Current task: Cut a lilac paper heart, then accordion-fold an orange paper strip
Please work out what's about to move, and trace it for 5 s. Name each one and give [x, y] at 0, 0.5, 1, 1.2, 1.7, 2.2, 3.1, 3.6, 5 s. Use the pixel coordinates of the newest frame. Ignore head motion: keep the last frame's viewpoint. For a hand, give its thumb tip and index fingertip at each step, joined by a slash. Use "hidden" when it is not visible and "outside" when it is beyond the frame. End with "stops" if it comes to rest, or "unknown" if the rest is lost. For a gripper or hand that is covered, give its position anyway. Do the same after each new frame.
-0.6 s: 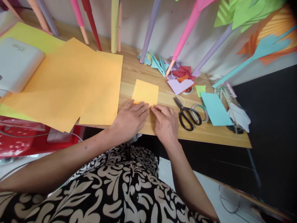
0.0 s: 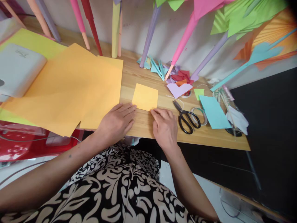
small orange paper square: [145, 97] [146, 97] [145, 99] [143, 106] [139, 126] [146, 117] stops
left hand: [134, 119]/[137, 111] [134, 118]/[138, 112] [133, 120]/[136, 115] [131, 122]/[135, 122] [131, 123]/[131, 128] [135, 92]/[137, 94] [138, 98]/[139, 102] [138, 98]/[139, 102] [136, 106]/[137, 106]
right hand: [156, 118]/[149, 110] [138, 122]/[143, 106] [146, 127]/[151, 109] [144, 136]/[151, 116] [151, 139]/[145, 138] [160, 109]/[156, 111] [152, 104]/[150, 106] [151, 104]/[150, 105] [165, 107]/[160, 105]

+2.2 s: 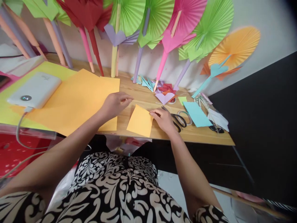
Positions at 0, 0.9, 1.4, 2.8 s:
left hand: [130, 100]/[132, 102] [133, 106]/[134, 109] [133, 106]/[134, 109] [132, 112]/[133, 113]
right hand: [151, 113]/[149, 115] [145, 110]/[143, 112] [144, 110]/[143, 112] [155, 111]/[152, 110]

